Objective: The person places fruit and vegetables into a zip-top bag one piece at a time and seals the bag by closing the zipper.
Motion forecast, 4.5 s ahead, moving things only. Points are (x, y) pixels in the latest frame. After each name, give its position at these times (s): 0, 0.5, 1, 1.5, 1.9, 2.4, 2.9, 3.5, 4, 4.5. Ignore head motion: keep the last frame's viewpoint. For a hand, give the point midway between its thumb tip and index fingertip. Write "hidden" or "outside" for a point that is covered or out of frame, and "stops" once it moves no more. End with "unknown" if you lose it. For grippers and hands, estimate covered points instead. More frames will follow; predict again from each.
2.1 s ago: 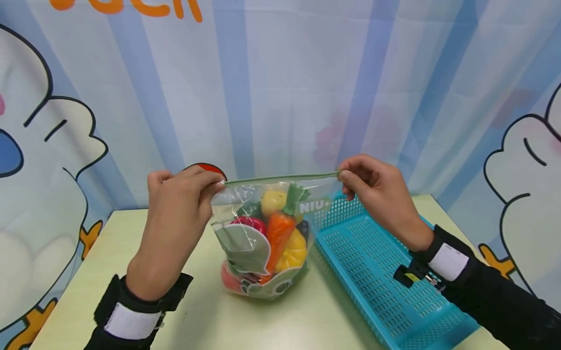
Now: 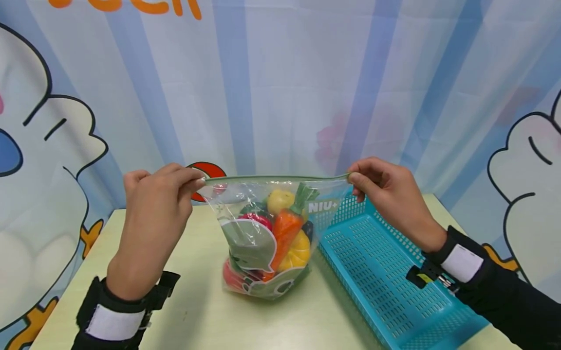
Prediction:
clear zip-top bag of toy fruit and vegetables: (270, 237) (270, 236) (270, 241) (270, 242) (270, 241) (268, 253) (267, 260) (264, 261) (263, 262) hidden
left hand: (209, 181) (207, 184) (213, 190) (231, 193) (236, 203) (231, 190) (229, 201) (231, 200) (225, 201) unknown
right hand: (345, 177) (345, 175) (334, 193) (319, 211) (316, 211) (312, 202) (308, 203) (309, 206) (296, 215) unknown

